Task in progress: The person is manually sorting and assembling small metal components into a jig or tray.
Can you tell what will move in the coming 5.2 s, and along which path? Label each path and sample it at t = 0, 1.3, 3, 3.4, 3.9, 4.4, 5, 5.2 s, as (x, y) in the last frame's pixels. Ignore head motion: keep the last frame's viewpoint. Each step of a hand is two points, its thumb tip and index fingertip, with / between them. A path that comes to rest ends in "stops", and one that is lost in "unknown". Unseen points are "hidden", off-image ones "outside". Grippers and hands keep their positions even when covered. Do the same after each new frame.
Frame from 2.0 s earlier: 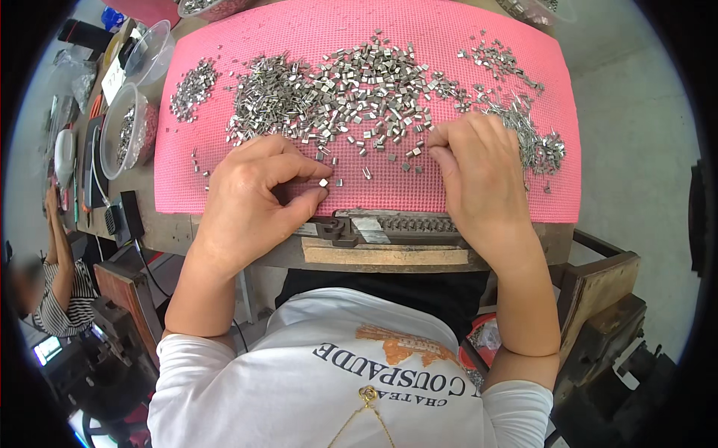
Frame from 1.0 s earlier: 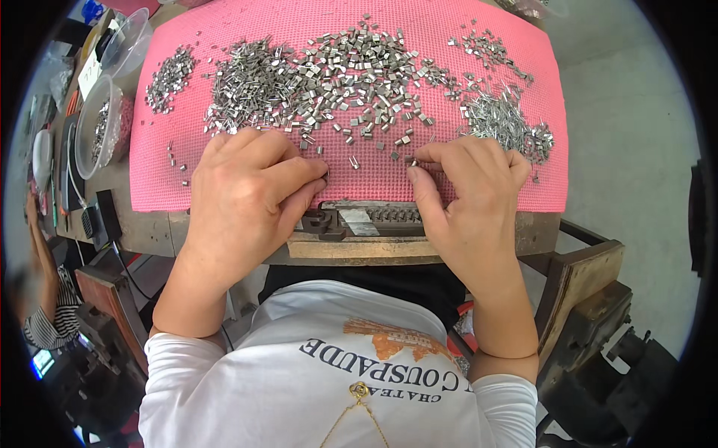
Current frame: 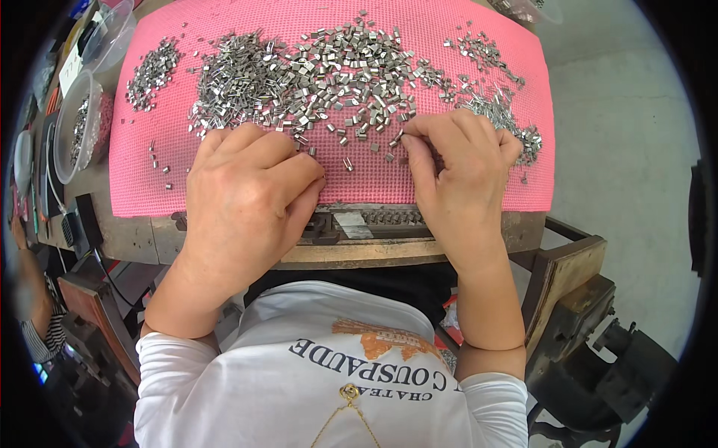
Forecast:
small shiny metal link: (402, 133) (386, 211) hidden hidden hidden hidden hidden hidden
left hand: (308, 183)/(304, 182) (355, 229)/(372, 217) (315, 138)/(310, 127) (321, 126)/(315, 116) (314, 160)/(313, 148) (338, 189)/(343, 178) (381, 229)/(400, 213) (383, 232)/(402, 212)
right hand: (412, 140)/(416, 140) (396, 234)/(397, 208) (457, 199)/(465, 192) (439, 230)/(449, 222) (428, 232)/(429, 215) (432, 229)/(435, 215) (440, 226)/(448, 211) (446, 208)/(448, 199)

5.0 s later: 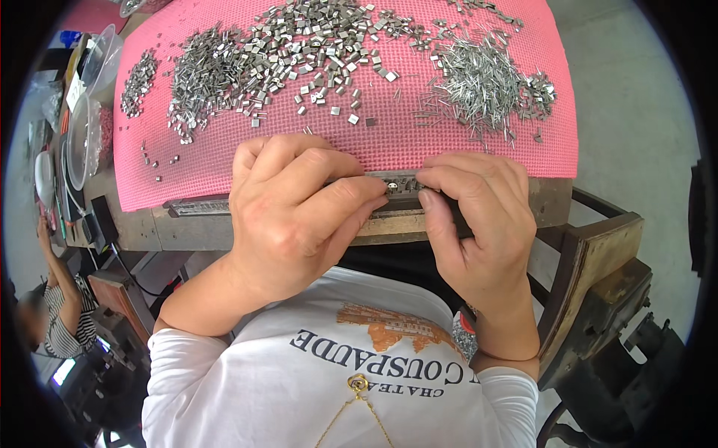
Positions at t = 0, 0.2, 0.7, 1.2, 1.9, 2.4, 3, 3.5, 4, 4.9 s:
long metal assembly jig: (376, 187) (376, 187) (376, 187) (376, 187) (376, 187) (376, 187) (376, 187) (376, 187) (376, 187) (339, 190)
small square silver link: (353, 119) (353, 119) (353, 119) (327, 127) hidden hidden (342, 140) (413, 183) hidden hidden
small square gray link: (370, 121) (370, 121) (363, 120) (355, 119) (354, 123) (356, 119) (428, 137) (418, 186) hidden hidden
left hand: (358, 202)/(370, 182) (359, 205)/(371, 180) (329, 123)/(321, 111) (308, 137)/(315, 118) (311, 139)/(311, 122) (310, 138)/(310, 124) (314, 150)/(316, 135) (379, 194)/(402, 181) (364, 202)/(384, 188) (189, 216)/(166, 189)
right hand: (427, 196)/(427, 176) (428, 174)/(424, 160) (378, 126)/(381, 120) (378, 119)/(376, 113) (375, 125)/(366, 115) (373, 123)/(372, 108) (443, 146)/(440, 132) (430, 199)/(432, 178) (433, 199)/(436, 181) (438, 208)/(448, 186)

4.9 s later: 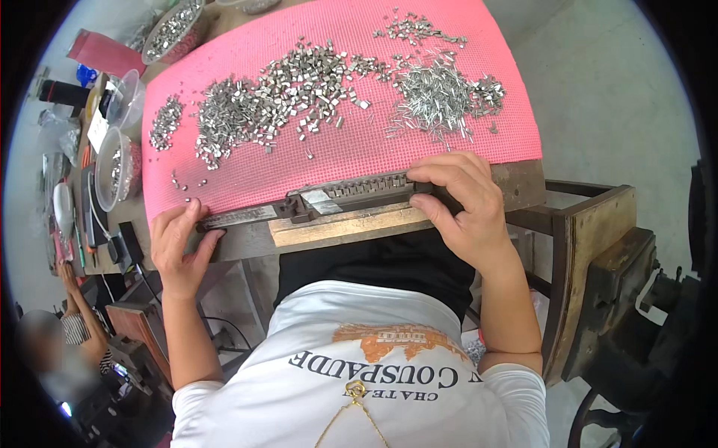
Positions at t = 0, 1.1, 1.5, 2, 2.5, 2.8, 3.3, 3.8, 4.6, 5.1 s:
long metal assembly jig: (337, 196) (386, 197) (398, 201) (391, 188) stops
left hand: (213, 231)/(196, 202) (373, 211)/(387, 158) (379, 207)/(390, 175) (343, 87)/(344, 80) (334, 70)/(331, 67) (342, 83)/(336, 77) (369, 147)/(368, 135) (345, 156)/(351, 149) (365, 193)/(370, 185) (365, 201)/(368, 192)
right hand: (417, 199)/(418, 175) (416, 235)/(436, 197) (432, 221)/(445, 191) (477, 50)/(469, 43) (463, 46)/(458, 39) (469, 50)/(461, 40) (494, 50)/(489, 38) (499, 141)/(499, 131) (463, 169)/(468, 157) (415, 200)/(417, 187)

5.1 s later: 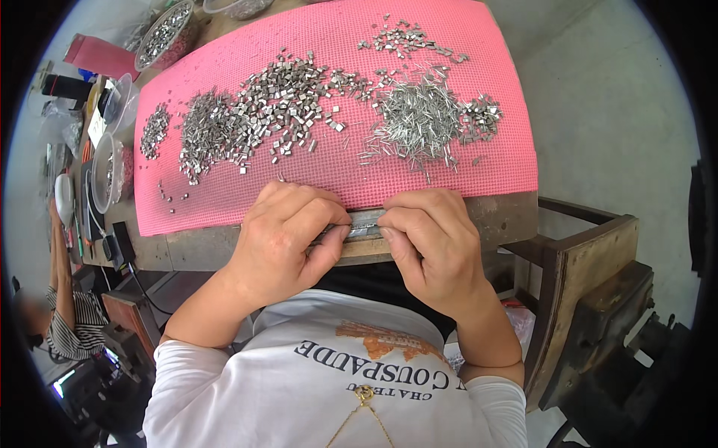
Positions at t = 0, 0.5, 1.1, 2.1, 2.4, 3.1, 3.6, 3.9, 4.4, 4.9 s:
left hand: (335, 229)/(338, 222) (333, 231)/(337, 224) (350, 214)/(354, 195) (315, 112)/(317, 101) (343, 79)/(347, 63) (335, 57)/(335, 48) (313, 86)/(319, 66) (322, 172)/(329, 149) (317, 171)/(327, 159) (322, 174)/(325, 166)
right hand: (386, 233)/(387, 223) (381, 230)/(382, 220) (469, 189)/(468, 176) (412, 134)/(407, 121) (426, 61)/(413, 63) (388, 75)/(382, 75) (373, 76)/(366, 75) (361, 78)/(364, 72) (413, 91)/(398, 77) (383, 228)/(377, 223)

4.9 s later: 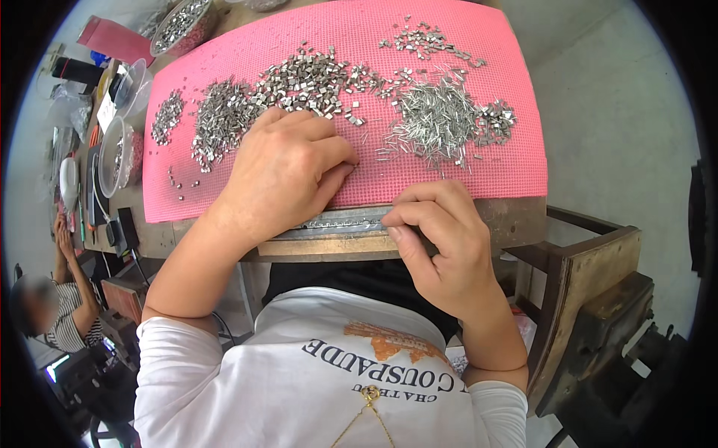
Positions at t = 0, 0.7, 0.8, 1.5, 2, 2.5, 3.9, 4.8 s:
long metal assembly jig: (346, 223) (346, 223) (346, 223) (394, 220) (343, 219) stops
left hand: (339, 169)/(343, 161) (353, 222)/(357, 214) (354, 221)/(358, 213) (352, 240)/(371, 210) (230, 165)/(177, 118) (210, 157)/(210, 140) (224, 187)/(212, 180) (225, 202)/(219, 197)
right hand: (398, 225)/(393, 219) (396, 226)/(389, 219) (397, 225)/(390, 216) (418, 224)/(406, 209) (351, 217)/(321, 181) (252, 156)/(232, 124) (269, 175)/(260, 168) (349, 234)/(338, 225)

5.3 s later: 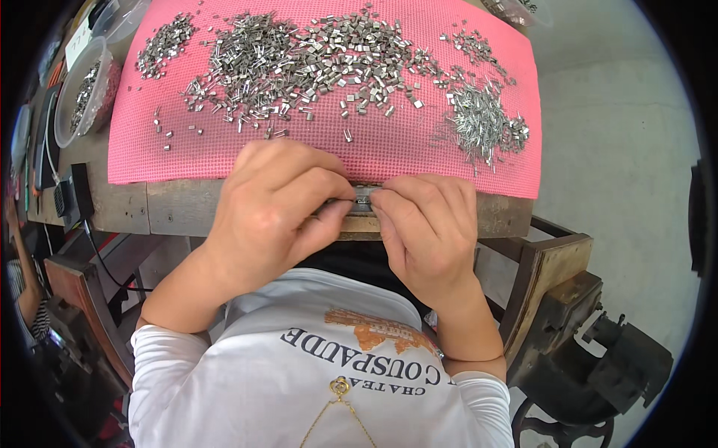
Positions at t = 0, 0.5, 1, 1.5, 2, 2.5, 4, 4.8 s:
left hand: (330, 203)/(336, 194) (341, 206)/(357, 195) (230, 132)/(231, 110) (240, 135)/(241, 122) (235, 162)/(236, 148) (251, 158)/(250, 151) (244, 130)/(245, 113) (259, 138)/(257, 130)
right hand: (381, 210)/(379, 195) (410, 204)/(411, 173) (386, 182)/(383, 164) (360, 139)/(359, 134) (399, 209)/(401, 198) (394, 204)/(394, 196) (389, 193)/(391, 171) (344, 131)/(337, 123)

